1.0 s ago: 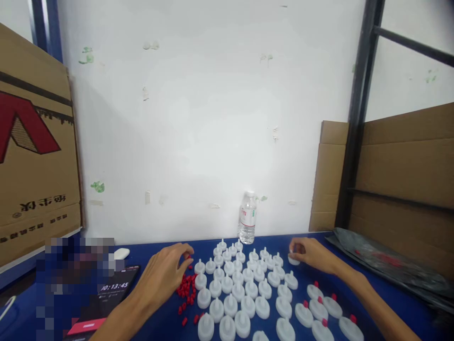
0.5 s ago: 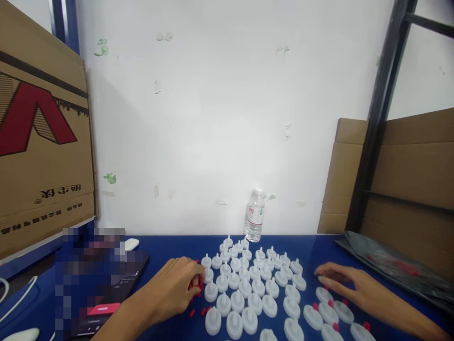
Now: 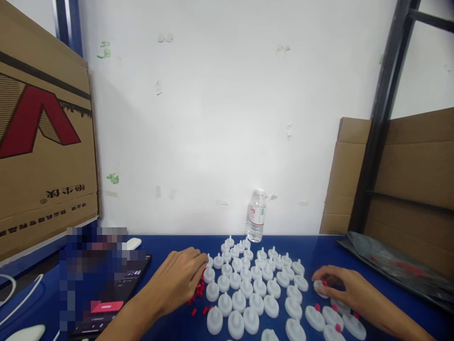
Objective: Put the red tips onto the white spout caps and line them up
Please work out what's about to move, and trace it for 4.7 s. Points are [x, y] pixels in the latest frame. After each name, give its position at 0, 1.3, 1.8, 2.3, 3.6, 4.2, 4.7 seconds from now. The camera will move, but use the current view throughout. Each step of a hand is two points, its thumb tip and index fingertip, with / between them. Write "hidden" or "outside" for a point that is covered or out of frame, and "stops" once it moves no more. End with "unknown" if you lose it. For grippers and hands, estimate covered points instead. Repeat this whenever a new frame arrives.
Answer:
white spout cap: [321, 288] [288, 235] [291, 256] hidden hidden hidden hidden
white spout cap: [341, 306] [341, 306] [341, 306] [332, 300] [229, 281] [303, 234] [302, 260]
small red tip: [347, 299] [347, 299] [347, 299] [336, 292] hidden hidden hidden
left hand: [203, 263]/[207, 271] [203, 256]/[202, 266] [201, 266]/[209, 273] [200, 272]/[204, 284] [221, 277]/[220, 294] [207, 262]/[211, 271] [209, 268]/[211, 277]
right hand: [317, 285]/[315, 286] [283, 232]/[284, 232] [294, 240]/[294, 241] [330, 303]/[326, 295] [229, 285]/[220, 279] [294, 234]/[297, 236] [308, 244]/[311, 253]

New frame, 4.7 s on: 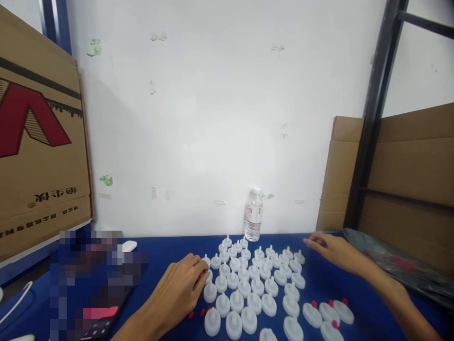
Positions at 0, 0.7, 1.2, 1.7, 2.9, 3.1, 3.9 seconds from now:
white spout cap: [343, 312] [324, 270] [227, 279] [233, 277] [306, 267] stops
white spout cap: [329, 314] [329, 314] [329, 314] [329, 314] [329, 314] [323, 308] [226, 287]
small red tip: [345, 301] [329, 267] [217, 274] hidden hidden hidden hidden
left hand: [205, 269]/[208, 278] [204, 266]/[206, 276] [217, 279]/[219, 277] [225, 277]/[224, 298] [200, 266]/[201, 278] [202, 268]/[200, 284] [218, 280]/[215, 298]
right hand: [305, 242]/[308, 251] [322, 269]/[315, 267] [228, 292]/[214, 257] [240, 282]/[228, 265] [319, 270]/[314, 272] [321, 305]/[312, 299] [223, 294]/[211, 285]

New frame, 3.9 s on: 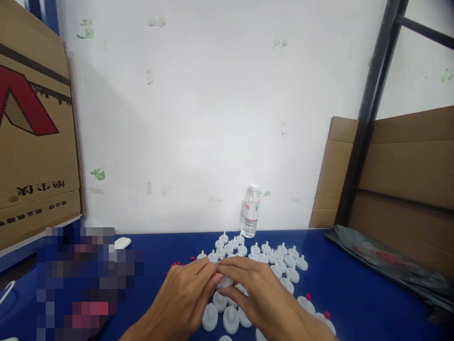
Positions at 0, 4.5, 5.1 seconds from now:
white spout cap: [226, 282] [309, 278] [309, 278]
white spout cap: [326, 323] [250, 330] [288, 318]
left hand: [216, 276]/[214, 294] [240, 308]/[229, 334] [204, 248]/[190, 275]

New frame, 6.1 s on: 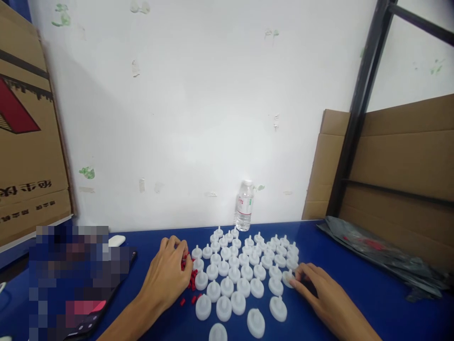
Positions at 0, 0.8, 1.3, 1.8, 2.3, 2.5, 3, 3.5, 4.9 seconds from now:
left hand: [185, 254]/[187, 260] [194, 249]/[185, 234] [178, 241]/[180, 240] [168, 242]/[175, 240] [159, 254]/[173, 243] [161, 251]/[173, 243] [165, 245]/[171, 239] [170, 249]/[163, 260] [189, 246]/[183, 256]
right hand: [291, 279]/[298, 286] [285, 220]/[287, 228] [280, 227]/[281, 234] [275, 227]/[276, 233] [275, 229]/[277, 237] [275, 230]/[277, 237] [274, 237]/[277, 234] [274, 237]/[276, 234] [275, 231]/[277, 237]

